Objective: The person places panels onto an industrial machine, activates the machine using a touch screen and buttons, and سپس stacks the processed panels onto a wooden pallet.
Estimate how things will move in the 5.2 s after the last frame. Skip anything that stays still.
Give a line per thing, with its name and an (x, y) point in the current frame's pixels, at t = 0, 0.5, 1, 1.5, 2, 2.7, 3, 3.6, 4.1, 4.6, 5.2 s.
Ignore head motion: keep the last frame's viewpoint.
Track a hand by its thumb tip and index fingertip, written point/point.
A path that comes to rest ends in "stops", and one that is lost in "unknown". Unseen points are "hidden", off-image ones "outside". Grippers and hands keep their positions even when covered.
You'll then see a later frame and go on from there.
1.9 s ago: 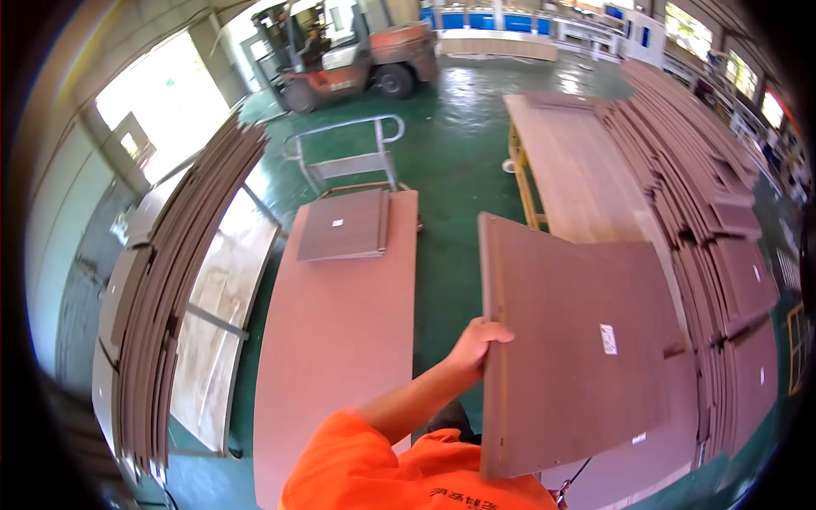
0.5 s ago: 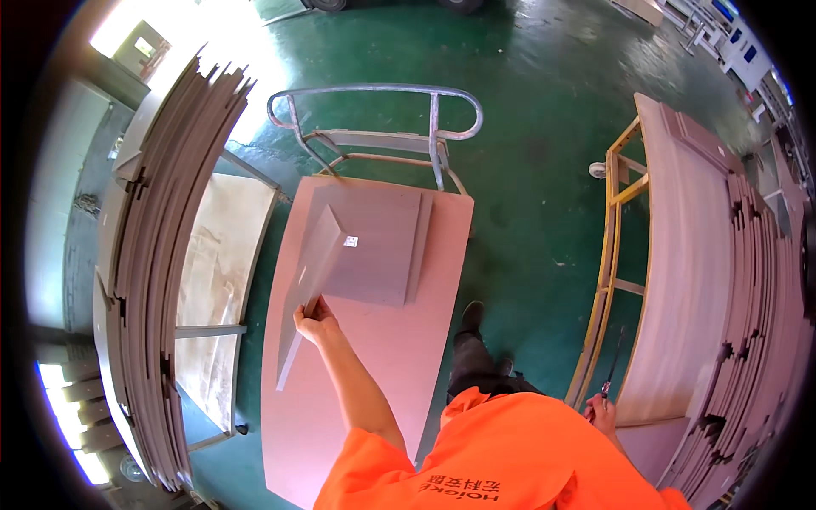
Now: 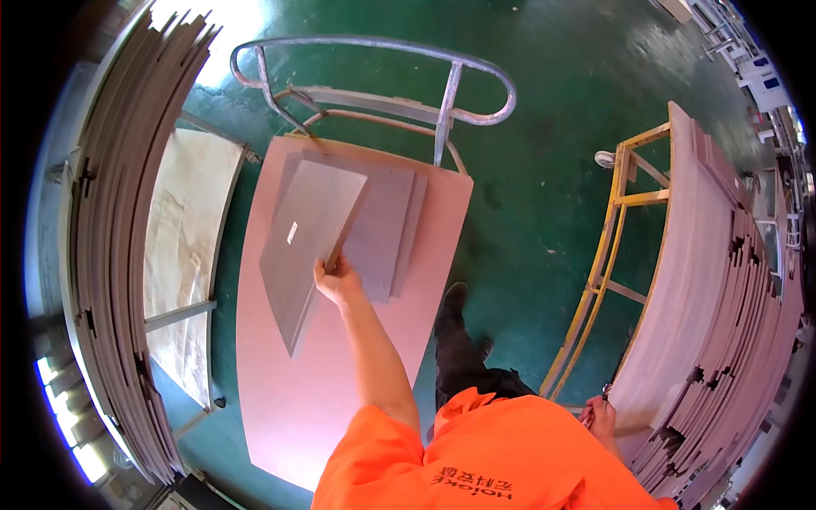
square brown panel with white label: (306, 242) (327, 225) stops
square brown panel with white label: outside outside outside outside outside outside outside outside outside outside (519, 490)
air blow gun with hose: (606, 393) (621, 384) (587, 392) (561, 462) outside outside outside outside outside outside outside
left hand: (314, 259)/(318, 249) (368, 237)/(381, 226) (444, 382)/(438, 377) (455, 429)/(448, 414) (435, 448)/(426, 438) outside outside outside outside outside outside
right hand: (598, 398)/(589, 406) (612, 391)/(605, 401) (581, 397)/(578, 402) (566, 457)/(558, 457) outside outside outside outside outside outside outside

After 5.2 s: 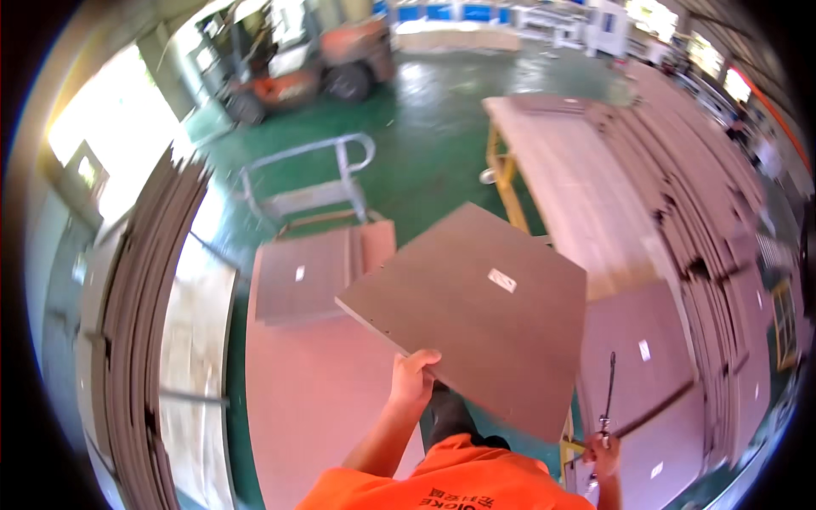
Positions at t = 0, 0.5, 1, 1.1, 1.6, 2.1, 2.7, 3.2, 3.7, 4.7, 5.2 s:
square brown panel with white label: (482, 306) (294, 274) (294, 287) (296, 286) (303, 285) stops
square brown panel with white label: (751, 393) (751, 393) (751, 393) (751, 393) (751, 393) (751, 393) (751, 393) (749, 390) (726, 421) (643, 435) (420, 303)
air blow gun with hose: (604, 426) (550, 343) (535, 323) (533, 320) (546, 357) (583, 472) outside outside outside outside (554, 322)
left hand: (433, 353)/(437, 348) (296, 283)/(298, 281) (300, 279)/(303, 273) (304, 274)/(308, 268) (429, 357)/(427, 369) (523, 355)/(519, 350) (724, 407)/(716, 409) (736, 386)/(730, 385) (701, 420)/(702, 414) (582, 458)/(591, 434) (356, 365)/(363, 347)
right hand: (596, 436)/(589, 444) (546, 349)/(545, 366) (529, 330)/(533, 347) (527, 327)/(534, 345) (541, 364)/(541, 378) (576, 475)/(563, 485) outside outside outside outside (535, 338)/(526, 331)

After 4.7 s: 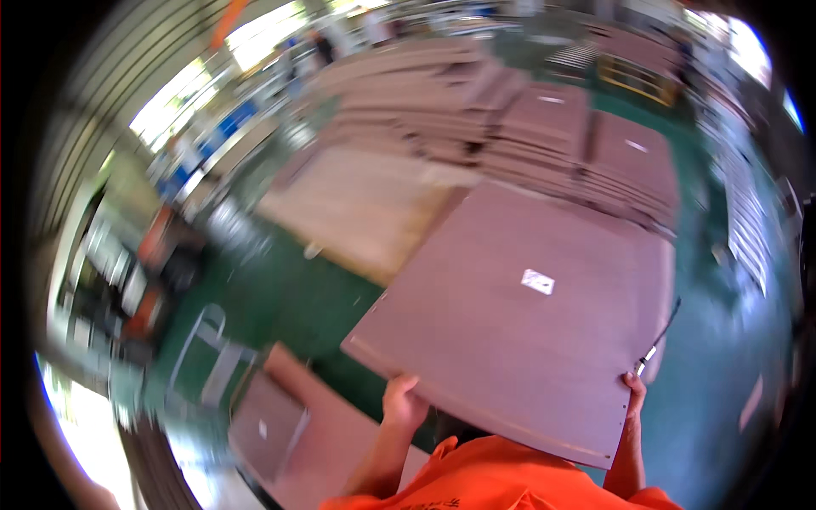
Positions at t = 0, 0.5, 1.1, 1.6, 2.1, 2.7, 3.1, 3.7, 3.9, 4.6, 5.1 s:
square brown panel with white label: (523, 306) (290, 375) (247, 435) (260, 427) (261, 425) hidden hidden hidden hidden hidden hidden
square brown panel with white label: (634, 150) (634, 150) (634, 150) (634, 150) (634, 150) (634, 150) (634, 150) (634, 150) (634, 150) (625, 149) (640, 173)
air blow gun with hose: (644, 362) (354, 312) (349, 312) (351, 302) (363, 318) (497, 364) (634, 432) (667, 446) (711, 430) (730, 320) (720, 262)
left hand: (421, 380)/(429, 357) (276, 436)/(275, 425) (238, 436)/(237, 432) (250, 412)/(248, 406) (368, 396)/(374, 404) (342, 352)/(341, 352) (535, 339)/(535, 328) (597, 360)/(597, 349) (604, 349)/(594, 342) (642, 186)/(635, 199) (650, 219)/(645, 221)
right hand: (626, 376)/(616, 367) (351, 333)/(352, 333) (347, 321)/(350, 326) (352, 312)/(357, 316) (361, 330)/(367, 336) (490, 366)/(483, 372) (631, 432)/(614, 432) (665, 448)/(657, 452) (707, 431)/(698, 438) (731, 324)/(732, 331) (722, 262)/(722, 272)

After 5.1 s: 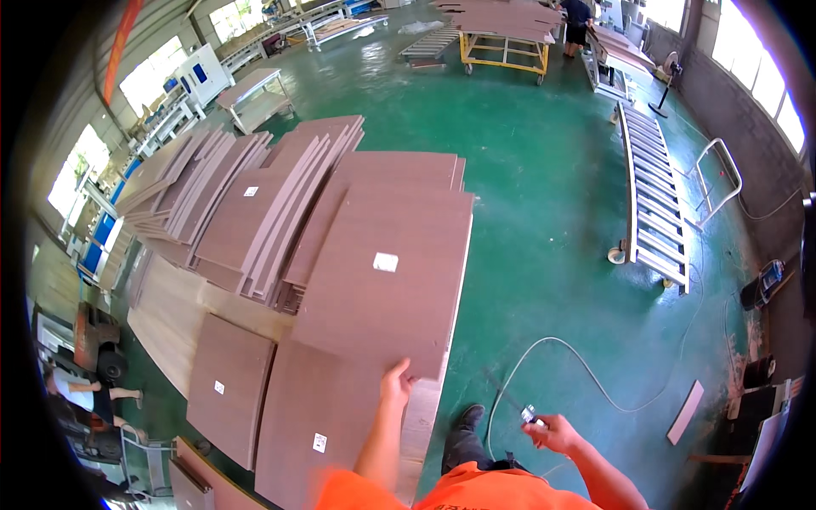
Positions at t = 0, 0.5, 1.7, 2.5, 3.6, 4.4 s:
square brown panel with white label: (385, 274) (426, 291) hidden hidden hidden hidden
air blow gun with hose: (530, 417) (604, 438) hidden hidden hidden hidden
right hand: (529, 424)/(533, 431) (592, 452)/(588, 457) unknown

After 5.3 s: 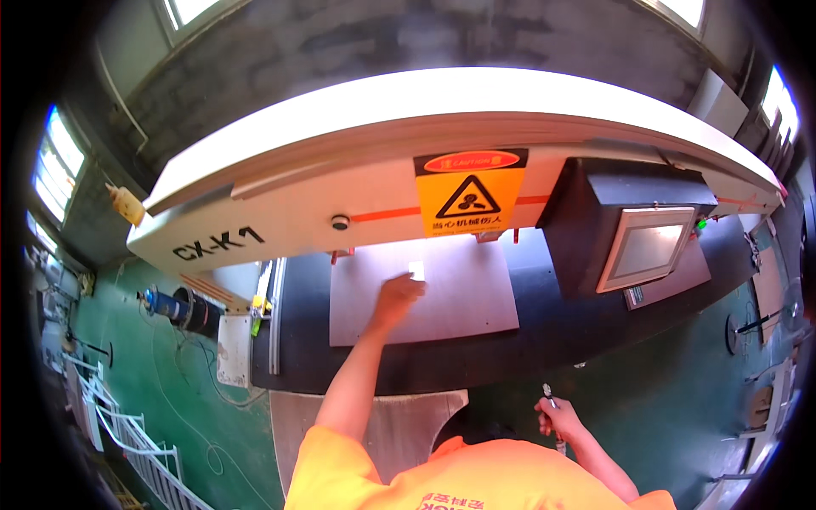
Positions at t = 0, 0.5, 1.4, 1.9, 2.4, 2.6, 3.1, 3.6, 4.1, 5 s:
long brown panel with colorful stickers: (676, 277) (676, 277) (676, 277) (676, 277) (688, 287) (684, 296) (696, 290) (669, 267) (657, 247) (653, 245)
air blow gun with hose: (548, 394) (583, 417) (677, 440) (700, 388) (699, 353) (703, 344) (717, 322) (716, 314) (706, 300) (716, 318)
left hand: (412, 293)/(413, 277) (368, 212)/(373, 211) (614, 336)/(610, 317) (630, 323)/(628, 306) (642, 340)/(628, 329) (647, 368)/(630, 368) (698, 357)/(688, 354) (673, 322)/(664, 297) (669, 290)/(659, 267) (663, 288)/(658, 262)
right hand: (543, 402)/(539, 412) (575, 418)/(569, 432) (671, 444)/(662, 451) (699, 393)/(694, 399) (700, 356)/(695, 352) (703, 349)/(699, 346) (718, 317)/(716, 320) (718, 316)/(718, 321) (707, 305)/(704, 313) (717, 325)/(712, 326)

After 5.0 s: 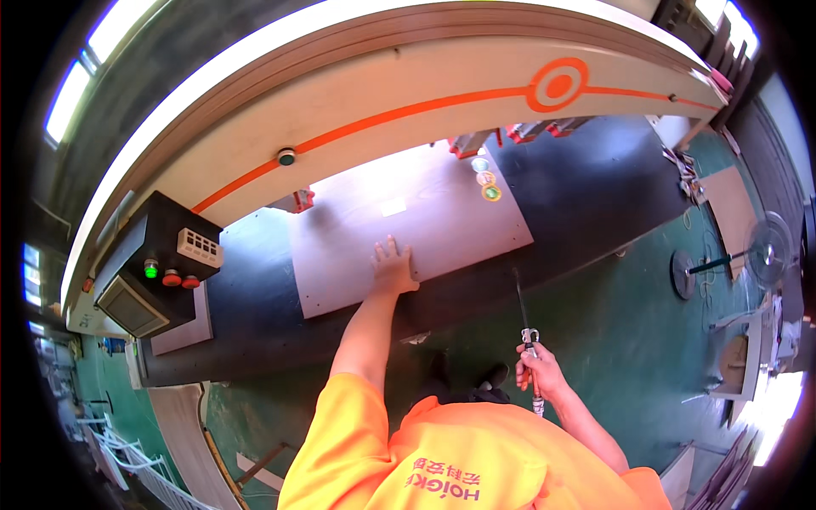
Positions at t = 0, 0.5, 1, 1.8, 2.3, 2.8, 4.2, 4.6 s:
air blow gun with hose: (529, 339) (508, 391) (481, 396) (430, 465) (413, 436) (421, 427) (418, 395) (446, 349)
left hand: (418, 286)/(410, 247) (423, 439)/(408, 429) (438, 452)/(421, 444) (409, 497)/(402, 494) (409, 497)/(401, 494) (405, 490)/(398, 486) (406, 490)/(400, 488) (392, 471)/(384, 468)
right hand: (525, 354)/(519, 352) (512, 400)/(505, 402) (487, 407)/(486, 408) (436, 474)/(441, 472) (416, 448)/(424, 447) (424, 437)/(431, 437) (419, 404)/(423, 405) (446, 357)/(447, 362)

